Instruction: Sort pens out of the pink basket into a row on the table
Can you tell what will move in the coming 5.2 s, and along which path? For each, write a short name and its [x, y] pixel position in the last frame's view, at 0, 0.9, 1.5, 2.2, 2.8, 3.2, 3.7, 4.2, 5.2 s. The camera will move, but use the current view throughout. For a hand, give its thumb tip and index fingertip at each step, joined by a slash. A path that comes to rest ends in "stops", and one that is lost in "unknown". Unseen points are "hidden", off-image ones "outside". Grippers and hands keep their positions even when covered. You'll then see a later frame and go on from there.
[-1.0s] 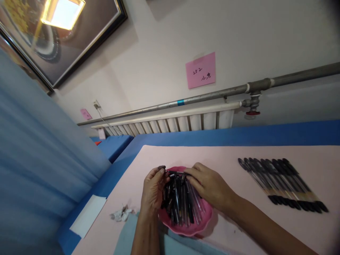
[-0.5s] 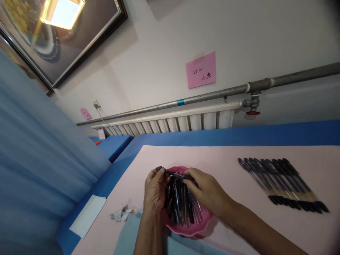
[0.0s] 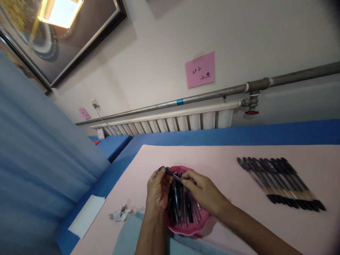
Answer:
right hand: [183, 179]/[181, 183] [182, 187]/[181, 188] [182, 186]/[180, 187] [181, 187]/[182, 190] [181, 188]/[181, 188] [182, 187]/[180, 187] [182, 187]/[182, 189] stops

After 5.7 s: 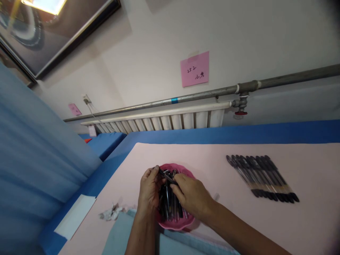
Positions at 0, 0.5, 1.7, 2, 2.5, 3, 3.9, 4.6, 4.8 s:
left hand: [161, 165]/[158, 169] [161, 165]/[158, 169] [161, 166]/[158, 169] [161, 166]/[159, 170] [159, 165]/[158, 171] [156, 177]/[159, 175] [159, 178]/[160, 176] [160, 172]/[157, 163] [157, 167]/[152, 161]

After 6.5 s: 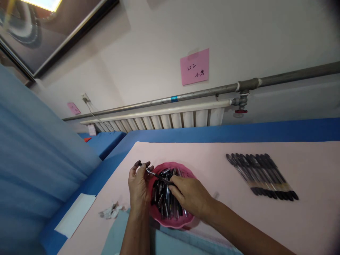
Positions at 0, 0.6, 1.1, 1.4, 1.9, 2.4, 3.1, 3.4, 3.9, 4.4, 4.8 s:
black capped gel pen: [164, 180] [164, 179] [167, 176] [167, 173] [168, 174] [179, 164] [212, 161] [225, 160] [226, 171] stops
left hand: [146, 163]/[140, 162] [147, 162]/[140, 161] [158, 163]/[156, 165] [163, 164]/[163, 167] [166, 166]/[166, 168] [164, 164]/[167, 167] [163, 167]/[165, 169] [169, 176]/[172, 175] [174, 187]/[176, 184] [176, 182]/[174, 183] [172, 183]/[174, 184]
right hand: [171, 185]/[173, 189] [171, 185]/[172, 189] [172, 181]/[173, 185] [172, 180]/[173, 185] [173, 180]/[174, 185] [184, 164]/[182, 167] [219, 168]/[215, 168] [224, 170]/[220, 172] [182, 188]/[183, 186] [181, 190]/[181, 186] [182, 185]/[181, 185]

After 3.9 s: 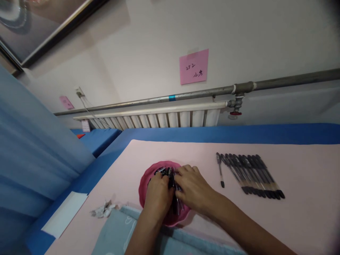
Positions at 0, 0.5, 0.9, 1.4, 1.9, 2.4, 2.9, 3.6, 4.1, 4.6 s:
clear pen barrel: hidden hidden [174, 180] [167, 172] [166, 175] [166, 175] [166, 175] [164, 171] [171, 167] [170, 169]
thin pen ink refill: hidden hidden hidden [142, 165] [141, 165] [141, 165] [141, 165] [155, 164] [166, 159] [164, 162]
left hand: [169, 185]/[171, 183] [171, 181]/[168, 181] [167, 182]/[169, 183] [140, 161]/[138, 164] [139, 161]/[137, 163] [139, 161]/[137, 163] [139, 161]/[136, 163] [157, 167]/[157, 168] [169, 199]/[171, 201] [168, 200]/[173, 199]
right hand: [176, 186]/[178, 185] [176, 188]/[176, 185] [177, 184]/[176, 184] [174, 177]/[171, 180] [174, 179]/[170, 182] [174, 179]/[172, 183] [174, 178]/[172, 182] [172, 178]/[170, 180] [174, 172]/[172, 173] [173, 174]/[172, 175]

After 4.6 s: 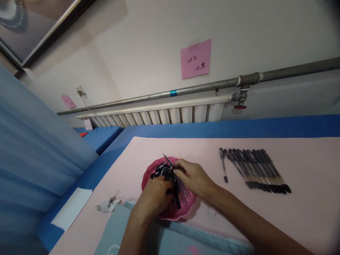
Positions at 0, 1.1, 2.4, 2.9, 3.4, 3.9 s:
clear pen barrel: [172, 165] [174, 160] [181, 155] stops
thin pen ink refill: [166, 158] [172, 151] [186, 145] [184, 145] stops
left hand: [171, 195]/[175, 194] [174, 184]/[174, 179] [176, 176]/[173, 167] [176, 176]/[174, 169] stops
right hand: [176, 170]/[174, 171] [176, 165]/[175, 166] [178, 158]/[182, 159] [177, 161]/[177, 162] stops

